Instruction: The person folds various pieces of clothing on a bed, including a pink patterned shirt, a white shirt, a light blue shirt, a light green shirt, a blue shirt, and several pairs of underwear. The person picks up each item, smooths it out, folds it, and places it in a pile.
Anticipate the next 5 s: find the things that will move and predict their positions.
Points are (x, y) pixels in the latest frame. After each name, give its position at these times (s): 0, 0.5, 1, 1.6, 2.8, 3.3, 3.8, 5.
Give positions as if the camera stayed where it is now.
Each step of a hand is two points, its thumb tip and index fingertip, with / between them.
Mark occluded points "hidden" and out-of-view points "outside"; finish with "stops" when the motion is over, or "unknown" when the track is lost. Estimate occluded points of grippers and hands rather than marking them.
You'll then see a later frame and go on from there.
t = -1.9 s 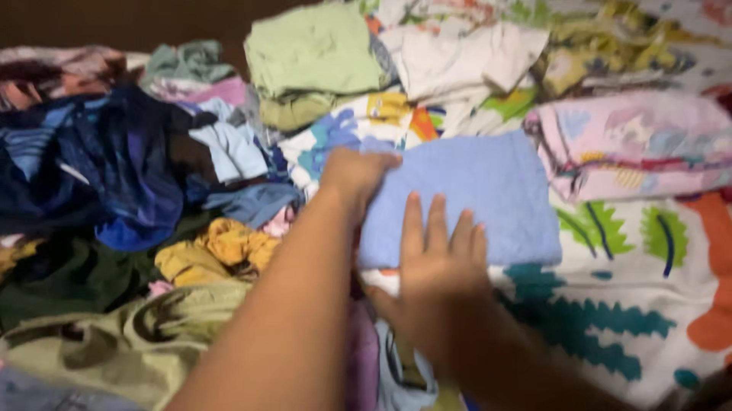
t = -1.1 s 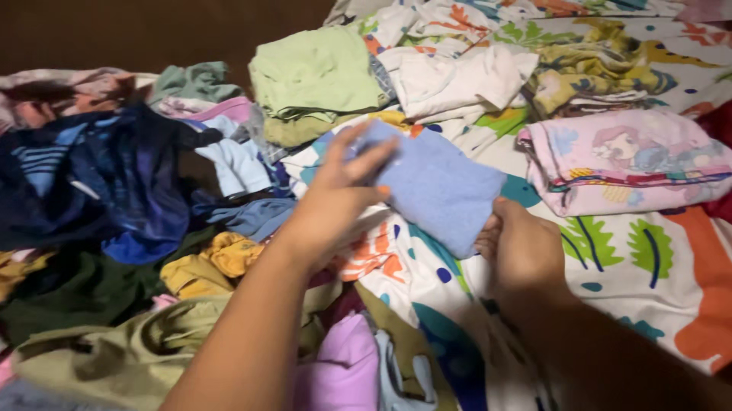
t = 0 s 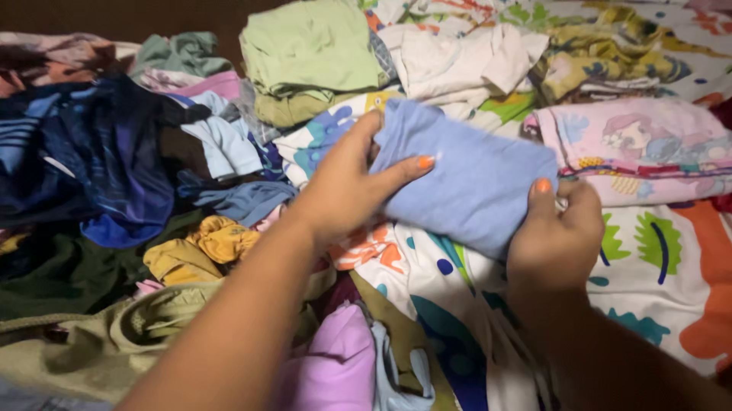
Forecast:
light blue folded shirt: (463, 180) (447, 222) (438, 228) (441, 147) (442, 65) (456, 54) stops
yellow boxer briefs with lettered waistband: (224, 240) (224, 240) (224, 240) (224, 240) (224, 240) (224, 240) (176, 265) (360, 227)
olive green sports bra: (103, 342) (103, 342) (103, 342) (103, 342) (103, 342) (110, 386) (151, 394) outside
left hand: (430, 165)/(398, 133) (418, 203)/(353, 198) (418, 216)/(355, 202) (428, 116)/(418, 120) (386, 83)/(367, 84) (235, 302)/(210, 275) (141, 303)/(137, 291) (347, 208)/(361, 150)
right hand: (540, 184)/(544, 192) (482, 217)/(527, 177) (444, 239)/(499, 192) (487, 122)/(482, 124) (434, 76)/(449, 46) (232, 327)/(223, 295) (257, 314)/(251, 279) (415, 118)/(403, 123)

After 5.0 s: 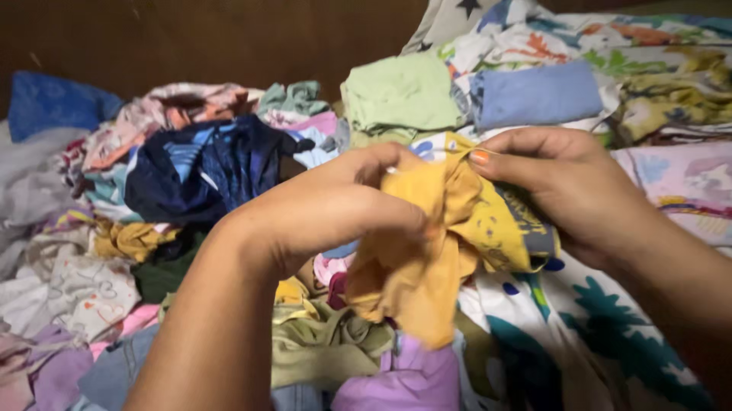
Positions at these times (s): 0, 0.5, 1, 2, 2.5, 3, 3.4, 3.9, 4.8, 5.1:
yellow boxer briefs with lettered waistband: (440, 234) (438, 231) (301, 293) (372, 250) (375, 264) (388, 274) (379, 228) (380, 205) (396, 249) (441, 259)
left hand: (433, 218)/(443, 178) (425, 123)/(424, 107) (264, 177)/(291, 162) (193, 184)/(199, 208) (374, 144)/(363, 174) (287, 248)/(250, 248) (263, 204)/(236, 171) (263, 163)/(248, 139) (274, 181)/(294, 185) (370, 95)/(402, 160)
right hand: (488, 157)/(477, 161) (476, 163)/(466, 136) (453, 181)/(445, 168) (527, 123)/(521, 110) (376, 208)/(358, 183) (520, 177)/(524, 164) (537, 143)/(538, 135) (547, 162)/(537, 137) (493, 140)/(511, 113) (407, 146)/(409, 108)

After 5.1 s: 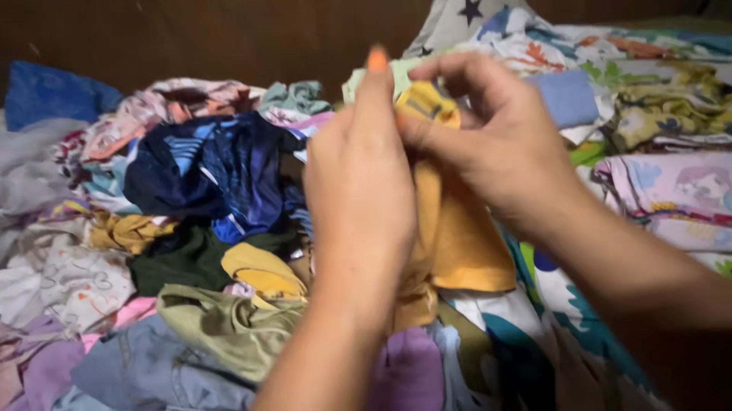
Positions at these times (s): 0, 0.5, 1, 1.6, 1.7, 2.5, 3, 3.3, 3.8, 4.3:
yellow boxer briefs with lettered waistband: (446, 223) (461, 190) (525, 109) (499, 201) (489, 180) (453, 139) (382, 37) (329, 76) stops
olive green sports bra: (234, 329) (234, 329) (234, 329) (234, 329) (234, 329) (234, 329) (234, 329) (234, 329) (226, 291) (171, 286)
left hand: (380, 58)/(406, 130) (379, 140)/(387, 150) (446, 126)/(435, 104) (423, 200)/(402, 189) (415, 181)/(387, 175) (421, 149)/(396, 158) (366, 69)/(342, 53) (341, 265)/(321, 250) (310, 201)/(303, 203) (302, 144)/(274, 126)
right hand: (412, 116)/(416, 77) (513, 104)/(500, 59) (602, 121)/(602, 102) (532, 216)/(566, 219) (522, 211)/(561, 225) (503, 136)/(494, 135) (418, 96)/(422, 57) (366, 234)/(361, 213) (330, 263)/(334, 211) (354, 120)/(342, 98)

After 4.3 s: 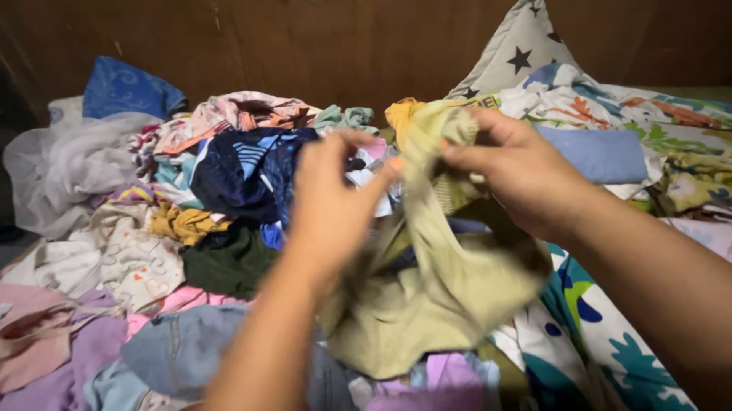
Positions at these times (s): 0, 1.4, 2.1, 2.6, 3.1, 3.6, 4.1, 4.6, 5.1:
olive green sports bra: (435, 257) (527, 211) (533, 217) (560, 219) (573, 244) (582, 259) (562, 240) (553, 265) (535, 261)
left hand: (396, 162)/(371, 143) (509, 129)/(513, 141) (508, 107)/(482, 142) (505, 135)/(486, 135) (529, 148)/(523, 140) (523, 127)/(487, 137) (516, 135)/(498, 86) (543, 233)/(443, 118) (542, 151)/(493, 141)
right hand: (442, 148)/(433, 126) (565, 194)/(566, 169) (526, 170)/(540, 161) (595, 160)/(607, 176) (573, 150)/(577, 164) (616, 159)/(633, 173) (620, 147)/(592, 151) (594, 130)/(571, 145) (528, 244)/(517, 192)

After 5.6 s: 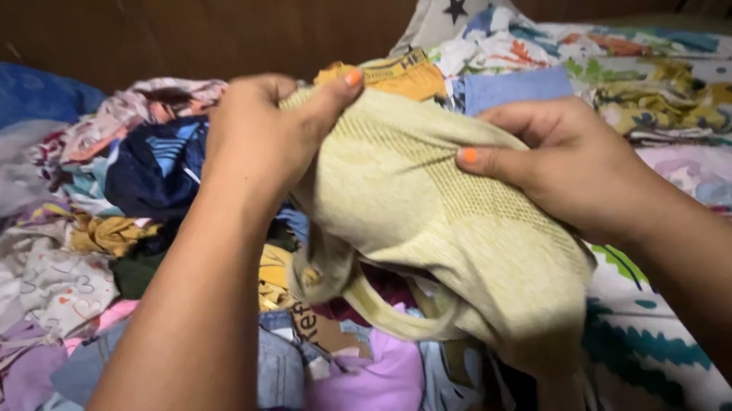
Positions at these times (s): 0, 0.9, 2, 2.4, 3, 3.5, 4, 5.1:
olive green sports bra: (446, 217) (429, 199) (425, 190) (446, 196) (466, 207) (460, 212) (459, 200) (457, 112)
left hand: (352, 87)/(291, 106) (372, 120)/(366, 118) (419, 113)/(423, 107) (447, 174)/(427, 126) (401, 171)/(404, 167) (406, 184)/(379, 132) (423, 171)/(395, 100) (396, 101)/(351, 134)
right hand: (460, 159)/(448, 155) (432, 144)/(460, 140) (446, 123)/(453, 131) (492, 134)/(511, 133) (566, 160)/(571, 162) (519, 168)/(491, 145) (484, 175)/(487, 113) (501, 113)/(473, 107)

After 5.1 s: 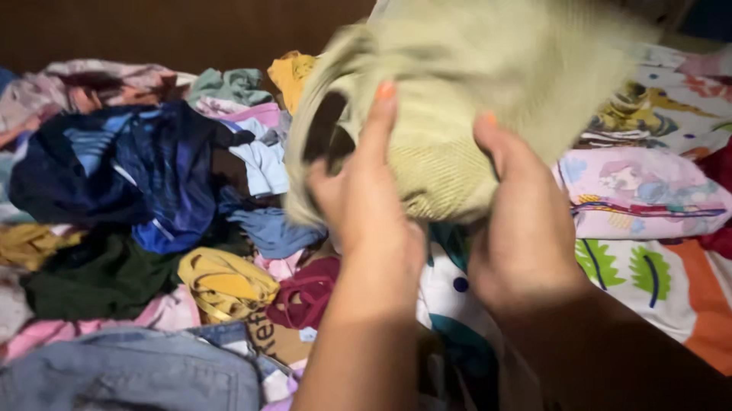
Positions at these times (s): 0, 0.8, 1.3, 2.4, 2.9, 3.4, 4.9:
olive green sports bra: (446, 108) (400, 162) (413, 202) (396, 104) (466, 35) (442, 53) (361, 73)
small yellow strappy garment: (226, 282) (226, 282) (226, 282) (226, 282) (226, 282) (226, 282) (232, 220)
left hand: (382, 95)/(332, 129) (324, 124)/(373, 131) (381, 191)/(434, 207) (337, 87)/(365, 104) (411, 56)/(402, 61) (406, 66)/(416, 87) (223, 246)/(222, 214)
right hand: (493, 111)/(462, 104) (440, 200)/(410, 187) (438, 203)/(404, 220) (420, 129)/(403, 131) (507, 48)/(498, 45) (471, 59)/(458, 56) (243, 254)/(234, 213)

